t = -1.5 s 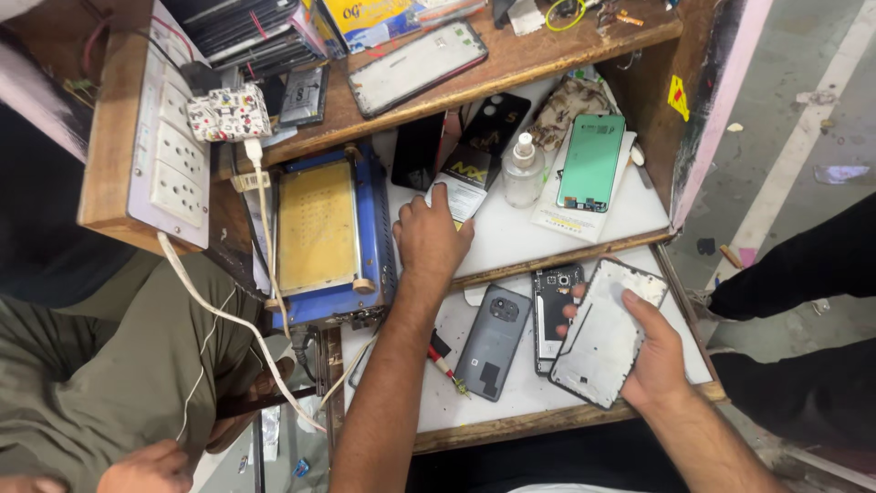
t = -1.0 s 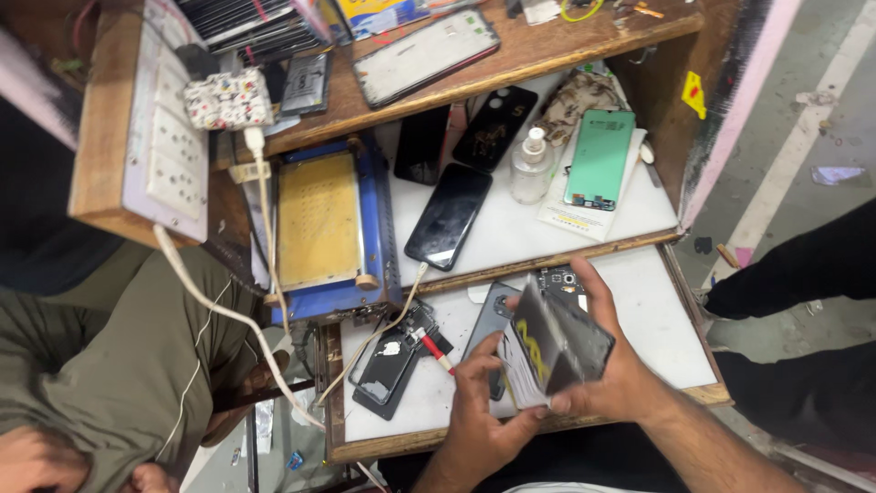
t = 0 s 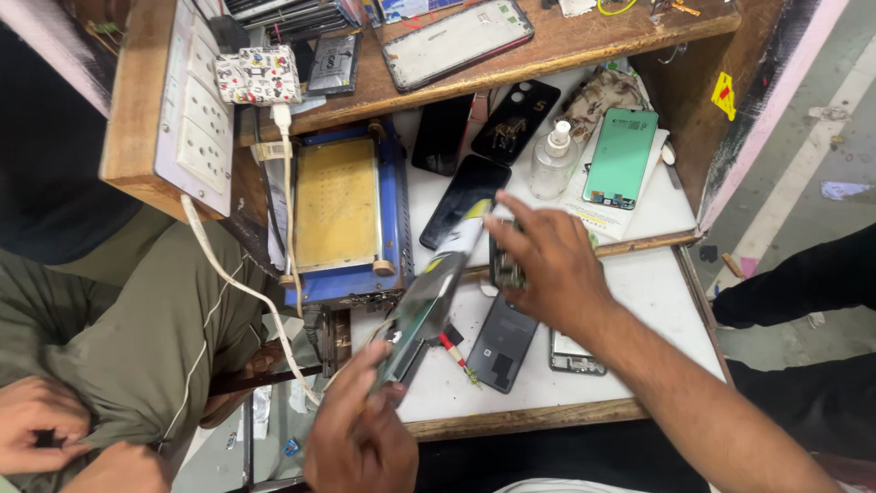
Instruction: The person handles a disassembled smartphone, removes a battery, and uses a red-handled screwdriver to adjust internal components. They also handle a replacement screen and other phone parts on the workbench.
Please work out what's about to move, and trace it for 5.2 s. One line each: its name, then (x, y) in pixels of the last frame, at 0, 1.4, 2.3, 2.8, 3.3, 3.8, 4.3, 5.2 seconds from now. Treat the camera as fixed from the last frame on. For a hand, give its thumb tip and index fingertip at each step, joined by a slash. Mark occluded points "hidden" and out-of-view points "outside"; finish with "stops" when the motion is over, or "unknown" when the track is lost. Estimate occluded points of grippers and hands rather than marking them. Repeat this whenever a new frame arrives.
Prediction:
disassembled smartphone chassis: (505, 256) (595, 301) (582, 393) (550, 379) (589, 325) (581, 334) (584, 332) (564, 319)
MX replacement screen with teal back: (408, 345) (428, 335) (439, 362) (442, 298) (476, 337) (492, 327) (554, 314) (554, 319)
grey, white and yellow MX packaging sleeve: (449, 267) (531, 225) (472, 202) stops
left hand: (379, 372)/(372, 352) (408, 368)/(390, 342) (385, 368)/(383, 344) (497, 346)/(475, 315) (491, 400)/(482, 357) (491, 388)/(480, 348) (553, 396)/(532, 348) (529, 392)/(522, 350)
right hand: (493, 283)/(490, 220) (621, 278)/(566, 229) (584, 363)/(515, 348) (566, 335)/(498, 318) (652, 260)/(569, 243) (642, 269)/(560, 252) (632, 274)/(562, 250) (614, 286)/(577, 258)

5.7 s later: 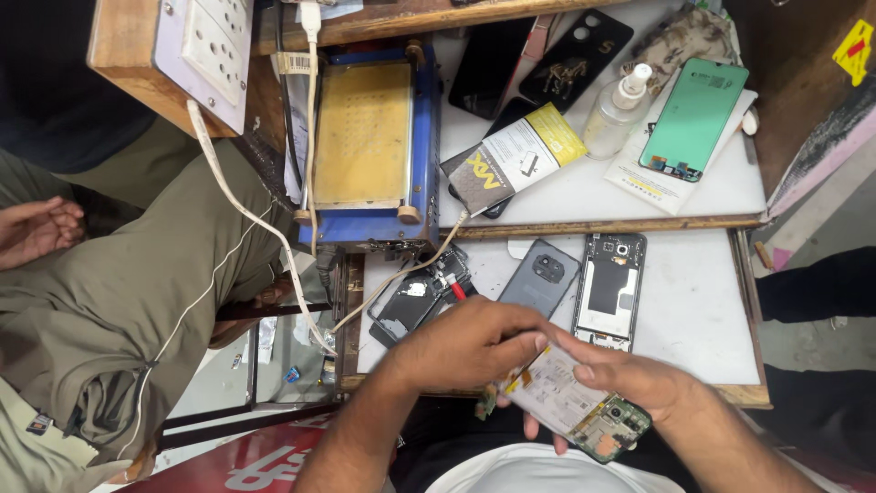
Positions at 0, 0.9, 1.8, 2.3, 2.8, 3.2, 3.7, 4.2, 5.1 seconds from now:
disassembled smartphone chassis: (575, 400) (583, 386) (592, 402) (593, 405) (613, 387) (605, 390) (611, 393) (623, 399) (540, 333)
left hand: (533, 346)/(542, 347) (539, 352)/(527, 336) (547, 371)/(549, 354) (544, 371)/(545, 357) (511, 342)/(526, 316) (522, 366)/(531, 348) (526, 359)/(514, 340) (597, 429)/(613, 387) (491, 317)/(579, 330)
right hand: (586, 366)/(516, 332) (634, 348)/(564, 319) (645, 382)/(583, 349) (639, 381)/(576, 351) (664, 336)/(593, 308) (653, 330)/(569, 315) (648, 341)/(562, 318) (626, 295)/(538, 306) (583, 313)/(556, 299)

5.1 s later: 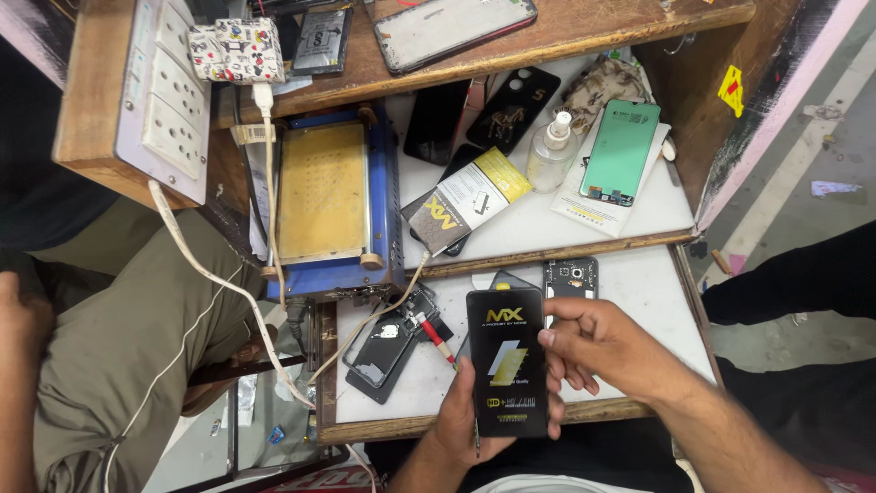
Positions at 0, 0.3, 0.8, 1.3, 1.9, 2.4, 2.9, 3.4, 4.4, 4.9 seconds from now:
disassembled smartphone chassis: (508, 363) (494, 378) (492, 390) (497, 391) (516, 377) (505, 379) (508, 361) (488, 403) (446, 394) (467, 415)
MX replacement screen with teal back: (508, 362) (494, 378) (490, 388) (496, 389) (516, 377) (505, 379) (506, 361) hidden hidden hidden
left hand: (458, 353)/(543, 356) (454, 357)/(531, 356) (450, 366)/(531, 362) (457, 366)/(539, 379) (457, 367)/(543, 357) (457, 366)/(535, 361) (537, 408)/(469, 330) (466, 438)/(523, 364) (431, 435)/(464, 326) (475, 471)/(481, 342)
right hand: (546, 338)/(522, 328) (543, 365)/(522, 348) (538, 387)/(520, 364) (545, 387)/(525, 363) (543, 361)/(530, 353) (545, 371)/(529, 360) (536, 368)/(537, 348) (522, 370)/(515, 352) (551, 428)/(545, 433) (531, 444)/(529, 471)

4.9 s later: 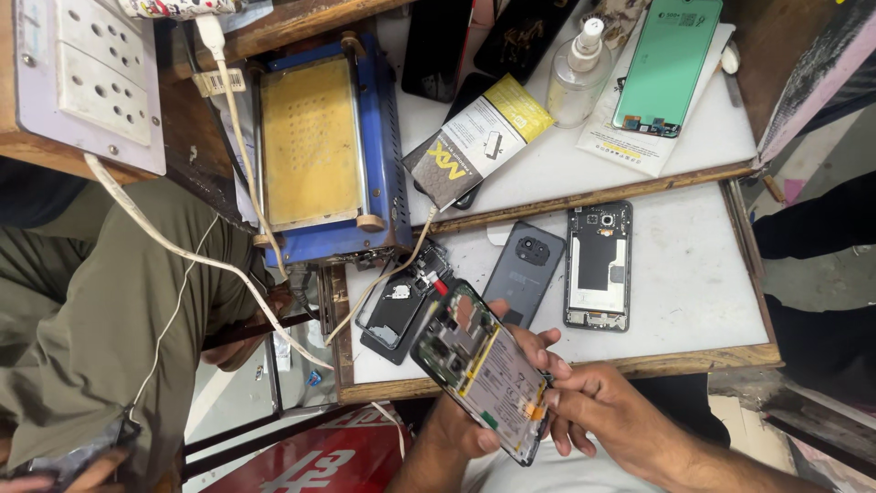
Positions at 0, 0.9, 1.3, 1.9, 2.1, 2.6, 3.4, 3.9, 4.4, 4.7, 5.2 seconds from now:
disassembled smartphone chassis: (485, 373) (510, 374) (523, 377) (538, 332) (542, 326) (539, 325) (551, 311) (560, 303) (559, 306) (559, 306) (568, 304)
MX replacement screen with teal back: hidden hidden (503, 359) (530, 322) (534, 321) (534, 321) (546, 309) (558, 302) (557, 305) (558, 306) (567, 304)
left hand: (492, 438)/(496, 299) (517, 433)/(526, 310) (540, 440)/(538, 318) (563, 377)/(526, 274) (572, 373)/(525, 276) (576, 366)/(515, 271) (582, 359)/(523, 264) (587, 353)/(533, 258) (589, 358)/(536, 262) (592, 359)/(532, 263) (598, 362)/(541, 262)
right hand: (554, 397)/(552, 422) (550, 376)/(525, 324) (544, 371)/(531, 328) (567, 348)/(551, 314) (570, 343)/(555, 316) (573, 339)/(558, 315) (586, 329)/(572, 304) (598, 323)/(590, 298) (597, 325)/(586, 302) (597, 327)/(583, 302) (608, 326)/(597, 299)

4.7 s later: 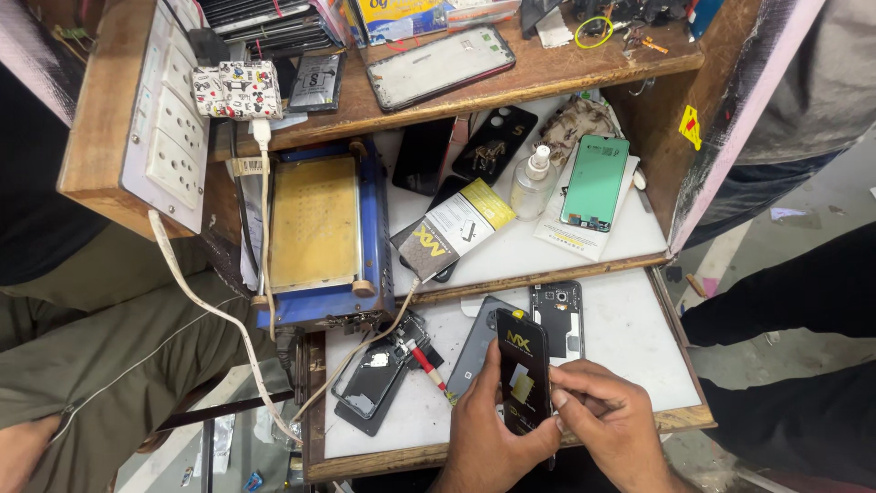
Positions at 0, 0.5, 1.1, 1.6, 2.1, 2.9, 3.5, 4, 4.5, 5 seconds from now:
disassembled smartphone chassis: (526, 375) (533, 372) (535, 375) (537, 365) (530, 370) (374, 395) (368, 397) (493, 400) (440, 403) (512, 473)
MX replacement screen with teal back: (524, 375) (532, 373) (534, 375) (537, 365) (530, 370) (374, 395) (368, 397) (493, 400) (440, 403) (512, 473)
yellow rubber band: (593, 32) (593, 32) (593, 32) (593, 32) (593, 32) (593, 32) hidden hidden (491, 404) (500, 465)
left hand: (557, 422)/(501, 334) (563, 424)/(508, 333) (569, 425)/(504, 336) (563, 418)/(497, 330) (516, 399)/(494, 347) (362, 417)/(367, 388) (359, 421)/(363, 389) (460, 422)/(482, 385) (417, 426)/(436, 386) (475, 476)/(491, 453)
right hand: (559, 396)/(545, 373) (569, 395)/(558, 370) (572, 397)/(561, 373) (574, 390)/(559, 366) (557, 379)/(554, 361) (534, 248)/(532, 233) unknown

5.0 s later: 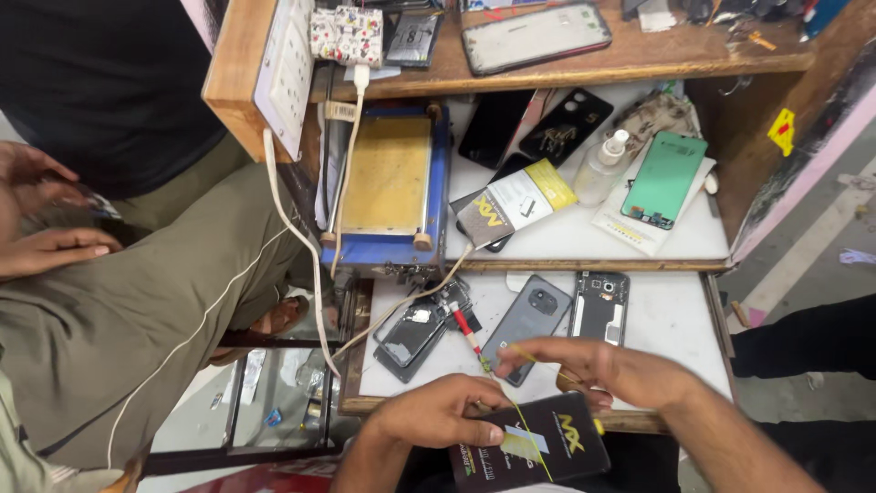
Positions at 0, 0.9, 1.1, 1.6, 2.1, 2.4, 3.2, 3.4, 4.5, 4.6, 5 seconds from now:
disassembled smartphone chassis: (531, 444) (288, 321) (198, 313) (164, 282) (215, 264) (233, 249) hidden hidden hidden hidden hidden
MX replacement screen with teal back: (531, 444) (288, 321) (198, 313) (164, 282) (215, 264) (233, 249) hidden hidden hidden hidden hidden
red-handled screwdriver: (469, 336) (469, 336) (469, 336) (469, 336) (469, 336) (469, 336) (469, 336) (469, 336) (569, 367) (576, 370) (588, 375)
yellow rubber band: (527, 427) (290, 314) (221, 303) (181, 270) (199, 258) (214, 243) hidden hidden hidden hidden hidden
left hand: (495, 439)/(513, 423) (293, 353)/(283, 319) (211, 349)/(211, 323) (171, 315)/(167, 286) (213, 288)/(206, 264) (228, 269)/(220, 242) (137, 326)/(103, 299) (435, 374)/(434, 353) (574, 378)/(564, 344) (582, 381)/(576, 344) (593, 389)/(594, 353)
right hand: (610, 347)/(512, 350) (638, 315)/(627, 297) (653, 345)/(646, 329) (636, 370)/(628, 355) (641, 358)/(636, 344) (635, 344)/(637, 318) (627, 321)/(633, 296) (622, 371)/(624, 351) (620, 408)/(607, 383) (619, 409)/(605, 383) (615, 409)/(601, 388)

